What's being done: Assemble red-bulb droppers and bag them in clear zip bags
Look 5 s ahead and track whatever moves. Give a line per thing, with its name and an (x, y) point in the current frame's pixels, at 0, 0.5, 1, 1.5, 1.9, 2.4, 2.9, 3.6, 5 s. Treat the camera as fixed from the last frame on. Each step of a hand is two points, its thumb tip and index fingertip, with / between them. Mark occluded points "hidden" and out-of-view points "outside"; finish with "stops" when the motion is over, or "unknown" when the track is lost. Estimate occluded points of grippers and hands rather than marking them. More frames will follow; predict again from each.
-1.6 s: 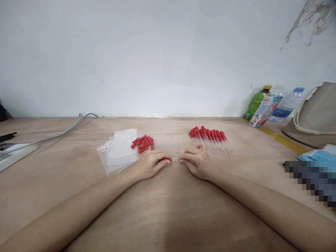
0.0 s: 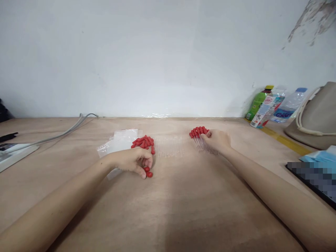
red rubber bulb: (149, 174) (141, 157) (134, 136) (134, 133) (165, 157) (170, 158) (170, 160) (167, 161) (188, 131)
clear dropper tube: hidden (181, 148) (180, 147) (185, 139) (186, 151) (180, 159) (178, 161) (180, 160) (198, 142)
left hand: (148, 177)/(149, 171) (140, 161)/(143, 159) (138, 139)/(136, 138) (137, 135)/(136, 134) (169, 159)/(168, 157) (171, 161)/(165, 160) (173, 162)/(175, 163) (173, 164)/(174, 161) (169, 163)/(170, 150)
right hand: (204, 135)/(207, 140) (182, 141)/(187, 147) (181, 141)/(183, 146) (188, 143)/(189, 145) (192, 156)/(189, 154) (187, 163)/(183, 161) (185, 162)/(180, 162) (186, 162)/(183, 159) (199, 141)/(198, 144)

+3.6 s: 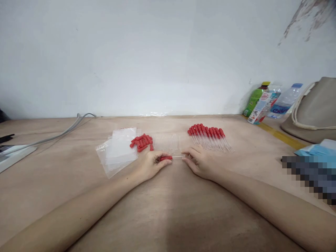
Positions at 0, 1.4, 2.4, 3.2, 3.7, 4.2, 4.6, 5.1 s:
red rubber bulb: (166, 158) (186, 129) hidden hidden hidden hidden hidden hidden
clear dropper tube: (179, 157) (196, 139) hidden hidden hidden hidden hidden hidden
red rubber bulb: hidden hidden hidden (160, 151) (169, 155) (170, 152) (169, 157) (168, 160)
clear dropper tube: hidden hidden (178, 145) (180, 133) (181, 153) (179, 152) (178, 157) (178, 160)
left hand: (172, 161)/(172, 158) (168, 160)/(169, 148) (161, 150)/(157, 150) (162, 152)/(159, 154) (170, 156)/(172, 154) (170, 155)/(172, 152) (171, 159)/(174, 158) (173, 163)/(175, 159)
right hand: (185, 159)/(181, 156) (197, 139)/(196, 141) (179, 139)/(183, 142) (180, 135)/(181, 139) (187, 156)/(184, 156) (185, 156)/(183, 156) (184, 158)/(180, 160) (182, 159)/(181, 162)

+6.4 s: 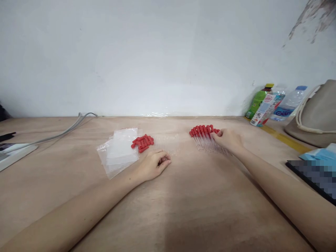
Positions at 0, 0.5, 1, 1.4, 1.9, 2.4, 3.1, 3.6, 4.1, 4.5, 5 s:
red rubber bulb: hidden hidden hidden (149, 141) (167, 154) (169, 158) (168, 164) (168, 162) (218, 126) (217, 130) hidden
clear dropper tube: hidden hidden (177, 145) (180, 136) (182, 153) (178, 159) (178, 163) (177, 162) (224, 137) (224, 138) hidden
left hand: (170, 161)/(170, 162) (170, 161)/(171, 162) (152, 141)/(149, 137) (152, 141)/(152, 141) (169, 157)/(170, 149) (171, 159)/(173, 159) (174, 166)/(174, 166) (173, 164)/(174, 163) (171, 162)/(172, 162) (170, 163)/(172, 162) (158, 148)/(159, 147)
right hand: (213, 134)/(218, 139) (184, 139)/(186, 142) (176, 139)/(180, 140) (182, 139)/(183, 141) (189, 157)/(185, 156) (185, 162)/(181, 162) (182, 162)/(183, 167) (181, 162)/(184, 168) (220, 132)/(223, 137) (215, 134)/(218, 137) (178, 141)/(180, 140)

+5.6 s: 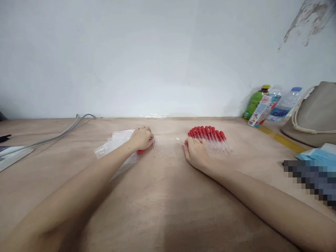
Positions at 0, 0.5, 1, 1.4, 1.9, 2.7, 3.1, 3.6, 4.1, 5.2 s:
red rubber bulb: hidden (149, 132) (169, 155) (168, 154) (169, 156) (169, 162) (168, 161) (167, 163) (170, 157) hidden
clear dropper tube: (181, 141) (184, 149) (180, 157) (181, 156) (179, 157) (178, 163) (178, 160) (177, 163) (179, 160) hidden
left hand: (153, 140)/(153, 141) (153, 131)/(152, 132) (169, 157)/(168, 155) (169, 157)/(166, 155) (172, 159)/(171, 156) (172, 164)/(174, 165) (173, 163)/(173, 163) (174, 167)/(175, 165) (171, 164)/(170, 153) (172, 166)/(173, 162)
right hand: (184, 145)/(185, 147) (189, 154)/(188, 152) (187, 161)/(184, 161) (187, 161)/(184, 159) (184, 162)/(183, 162) (185, 162)/(183, 164) (185, 161)/(182, 164) (180, 162)/(183, 168) (182, 161)/(184, 167) (178, 144)/(183, 149)

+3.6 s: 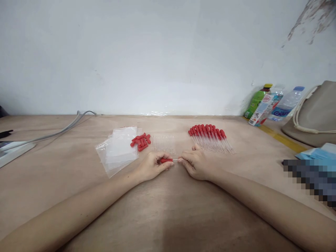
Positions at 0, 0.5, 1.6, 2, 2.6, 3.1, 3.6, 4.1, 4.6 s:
red rubber bulb: hidden hidden hidden hidden (139, 138) (167, 152) (165, 153) (169, 153) (169, 158)
clear dropper tube: hidden hidden hidden (171, 145) (189, 139) (186, 150) (183, 155) (180, 157) (179, 159)
left hand: (174, 163)/(174, 162) (171, 161)/(170, 150) (172, 163)/(173, 159) (146, 141)/(143, 140) (139, 139)/(137, 137) (168, 156)/(169, 152) (169, 155)/(165, 153) (172, 156)/(164, 154) (173, 160)/(175, 161)
right hand: (180, 160)/(183, 166) (182, 158)/(184, 164) (178, 142)/(182, 147) (172, 143)/(175, 145) (188, 144)/(191, 146) (189, 154)/(186, 153) (188, 158)/(186, 158) (185, 161)/(184, 160) (184, 162)/(180, 161)

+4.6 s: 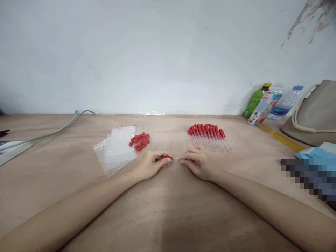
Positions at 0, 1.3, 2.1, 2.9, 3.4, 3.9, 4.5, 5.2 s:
red rubber bulb: (168, 157) (164, 160) (187, 131) (182, 132) stops
clear dropper tube: (177, 158) (174, 159) (190, 142) (184, 140) stops
red rubber bulb: hidden hidden hidden hidden hidden (155, 133) (167, 150) (169, 156)
clear dropper tube: hidden hidden hidden hidden (185, 145) (182, 142) (176, 151) (176, 155)
left hand: (172, 160)/(174, 160) (173, 163)/(173, 163) (172, 163)/(172, 157) (168, 157)/(167, 155) (150, 136)/(144, 139) (156, 135)/(154, 136) (170, 152)/(170, 153) (171, 157)/(172, 159)
right hand: (183, 161)/(179, 160) (178, 158)/(179, 163) (190, 135)/(194, 143) (192, 141)/(193, 143) (188, 144)/(191, 146) (186, 146)/(186, 147) (182, 154)/(180, 154) (182, 155)/(180, 157)

